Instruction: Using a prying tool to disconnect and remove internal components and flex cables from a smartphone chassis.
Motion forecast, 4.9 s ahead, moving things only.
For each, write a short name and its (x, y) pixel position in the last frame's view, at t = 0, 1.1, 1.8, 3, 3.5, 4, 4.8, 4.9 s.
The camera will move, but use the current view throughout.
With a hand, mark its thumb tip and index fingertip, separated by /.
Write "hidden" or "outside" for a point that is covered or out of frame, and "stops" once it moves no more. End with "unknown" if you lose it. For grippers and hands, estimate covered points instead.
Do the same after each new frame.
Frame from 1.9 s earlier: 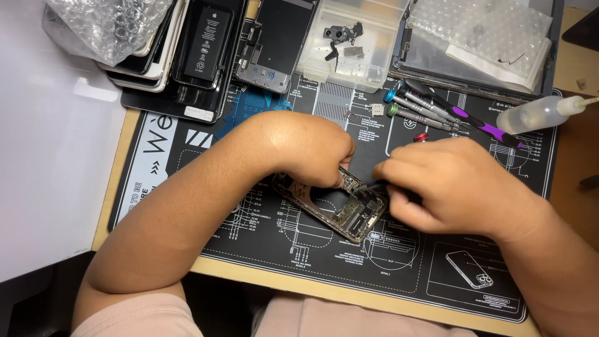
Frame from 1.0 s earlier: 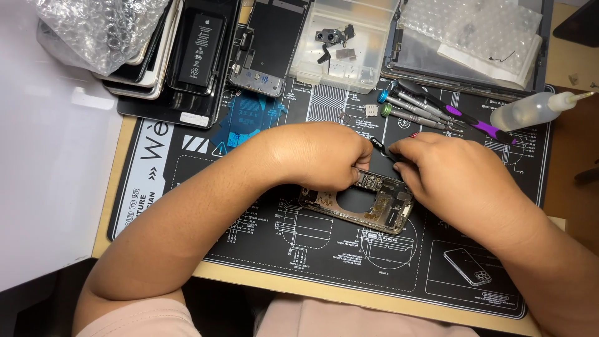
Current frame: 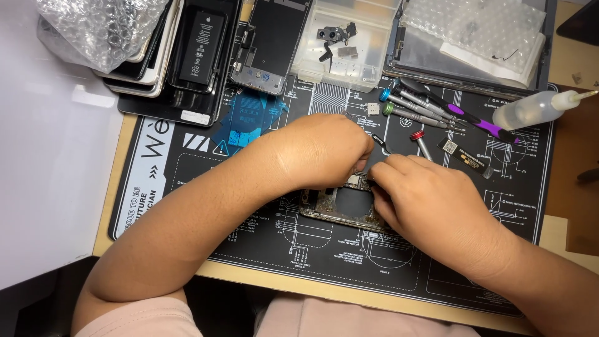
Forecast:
left hand: (358, 161)/(351, 170) (325, 156)/(323, 164) (321, 166)/(325, 188) (310, 162)/(330, 189) (307, 164)/(309, 168) (298, 166)/(309, 179) (316, 122)/(338, 119) (324, 116)/(322, 122)
right hand: (378, 193)/(391, 191) (374, 191)/(389, 192) (352, 185)/(343, 177) (350, 177)/(346, 175) (356, 167)/(356, 167) (355, 167)/(354, 169) (367, 157)/(368, 133) (350, 177)/(364, 154)

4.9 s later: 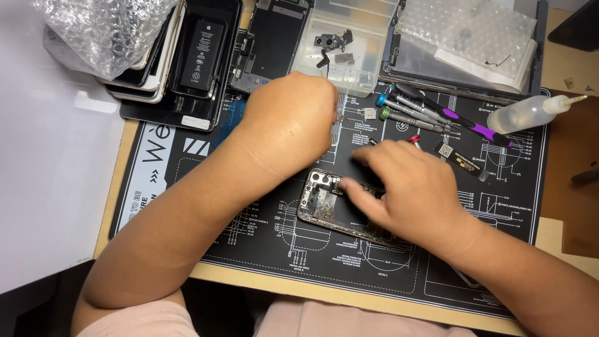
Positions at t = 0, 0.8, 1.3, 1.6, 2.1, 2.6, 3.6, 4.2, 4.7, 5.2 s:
left hand: (319, 120)/(318, 127) (317, 143)/(329, 143) (301, 167)/(301, 176) (301, 163)/(302, 170) (297, 155)/(311, 162) (314, 134)/(327, 137) (350, 61)/(355, 61) (347, 70)/(363, 66) (348, 73)/(352, 69) (346, 69)/(340, 71)
right hand: (346, 180)/(359, 158) (342, 238)/(367, 191) (332, 224)/(379, 195) (328, 221)/(379, 199) (337, 205)/(378, 204) (346, 198)/(378, 202) stops

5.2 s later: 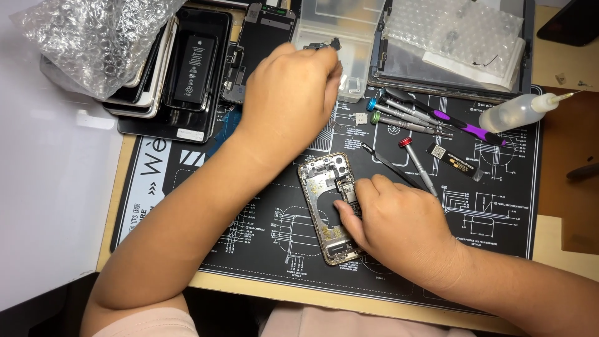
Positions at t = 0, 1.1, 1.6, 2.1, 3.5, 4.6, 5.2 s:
left hand: (331, 77)/(326, 80) (297, 166)/(312, 171) (295, 161)/(312, 165) (297, 162)/(313, 166) (288, 159)/(300, 166) (288, 155)/(300, 166) (314, 158)/(307, 155)
right hand: (337, 205)/(371, 206) (352, 193)/(370, 204) (359, 194)/(354, 171) (360, 189)/(357, 182) (358, 184)/(366, 182) (355, 188)/(360, 183) (357, 186)/(365, 185)

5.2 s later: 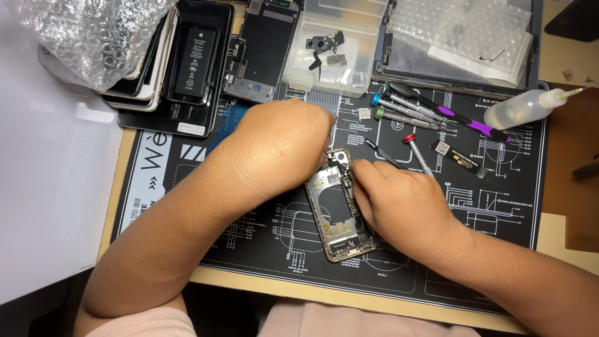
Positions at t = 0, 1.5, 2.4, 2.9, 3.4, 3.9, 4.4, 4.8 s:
phone logic board: (349, 193) hidden hidden hidden hidden (348, 184) (342, 182) (341, 181)
small camera module with flex cable: (331, 158) outside (252, 31) stops
left hand: (316, 154)/(309, 151) (247, 7)/(248, 21) (274, 114)/(289, 110) (306, 152)/(300, 147) (311, 162)/(303, 152) (310, 172)/(305, 159) (323, 183)/(334, 165) (324, 179)/(334, 167)
right hand: (360, 182)/(368, 182) (353, 181)/(358, 167) (360, 177)/(372, 181) (360, 175)/(369, 184) (358, 176)/(364, 180) (354, 172)/(354, 171) (357, 165)/(356, 164) (353, 167)/(355, 167)

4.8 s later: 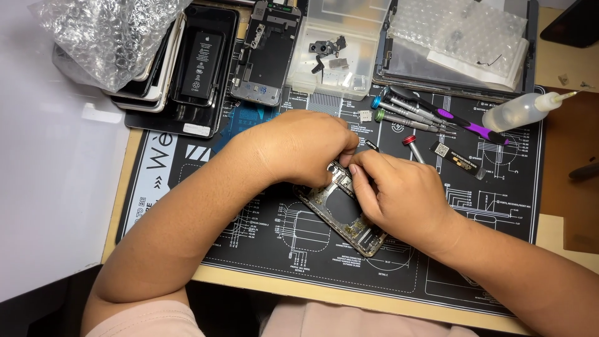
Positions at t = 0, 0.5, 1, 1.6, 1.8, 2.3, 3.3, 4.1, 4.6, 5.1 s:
phone logic board: (343, 181) (356, 199) (360, 201) (364, 203) (364, 201) (357, 196) (366, 150) (375, 106) (340, 34) (385, 40)
left hand: (326, 179)/(336, 168) (330, 186)/(345, 182) (347, 184)/(346, 199) (344, 196)/(350, 189) (342, 206)/(356, 186) (345, 206)/(346, 187) (366, 149)/(357, 145) (393, 128)/(376, 93) (335, 15)/outside (380, 39)/(381, 35)
right hand: (354, 167)/(356, 167) (382, 197)/(396, 204) (380, 200)/(395, 209) (385, 211)/(382, 201) (388, 213)/(384, 203) (361, 212)/(375, 197) (372, 176)/(380, 158) (377, 144)/(383, 134) (347, 178)/(346, 176) (348, 178)/(347, 178)

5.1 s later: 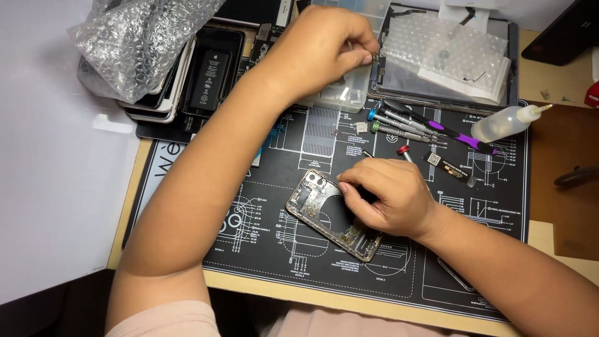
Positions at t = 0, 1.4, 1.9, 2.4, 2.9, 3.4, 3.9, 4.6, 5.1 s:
smartphone chassis: (336, 215) (334, 213) (334, 213) (336, 212) (343, 209) (343, 211) (350, 223) (364, 208) (359, 197)
phone logic board: (374, 58) (376, 61) (372, 62) (374, 62) (376, 60) (362, 57) stops
left hand: (370, 57)/(371, 54) (368, 57)/(376, 50) (359, 65)/(367, 58) (356, 70)/(363, 63) (359, 66)/(366, 61) (358, 76)/(358, 75) (327, 237)/(365, 201) (359, 236)/(376, 189) (405, 233)/(409, 220)
right hand: (343, 182)/(343, 183) (339, 180)/(340, 182) (339, 181)/(339, 181) (342, 180)/(341, 180) (347, 175)/(344, 176) (371, 155)/(368, 156) (434, 162)/(461, 168) (420, 166)/(435, 170) (417, 166)/(430, 170)

